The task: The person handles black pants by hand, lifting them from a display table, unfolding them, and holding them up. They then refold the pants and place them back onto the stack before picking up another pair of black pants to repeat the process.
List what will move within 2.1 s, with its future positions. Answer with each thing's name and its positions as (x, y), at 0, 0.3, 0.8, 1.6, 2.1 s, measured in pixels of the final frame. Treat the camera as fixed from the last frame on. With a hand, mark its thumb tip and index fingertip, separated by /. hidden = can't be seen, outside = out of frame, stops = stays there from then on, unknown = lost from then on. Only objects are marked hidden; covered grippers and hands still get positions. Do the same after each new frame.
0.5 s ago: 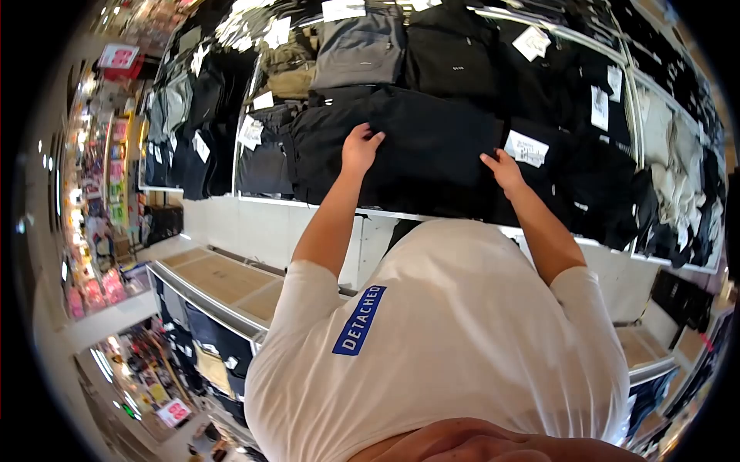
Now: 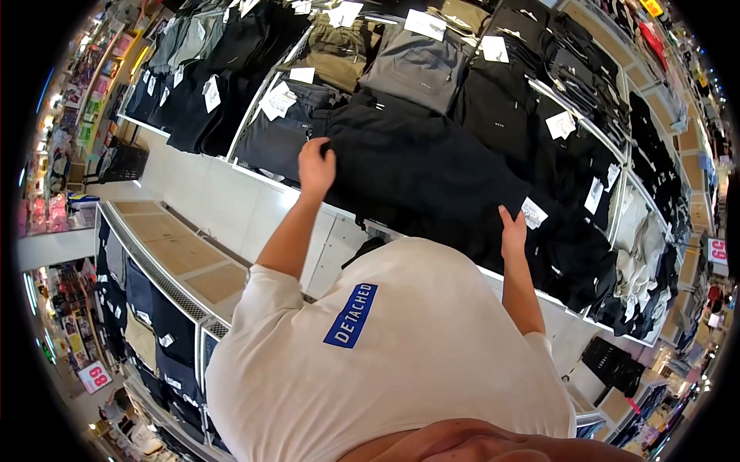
black pants: (419, 167) (380, 161) (364, 153) (368, 155) (365, 161)
left hand: (332, 151)/(327, 141) (313, 155)/(307, 153) (314, 153)/(314, 152) (331, 111)/(331, 106) (362, 202)/(361, 198)
right hand: (501, 206)/(504, 200) (427, 161)/(438, 156) (333, 170)/(335, 158) (415, 114)/(423, 117) (416, 103)/(426, 112)

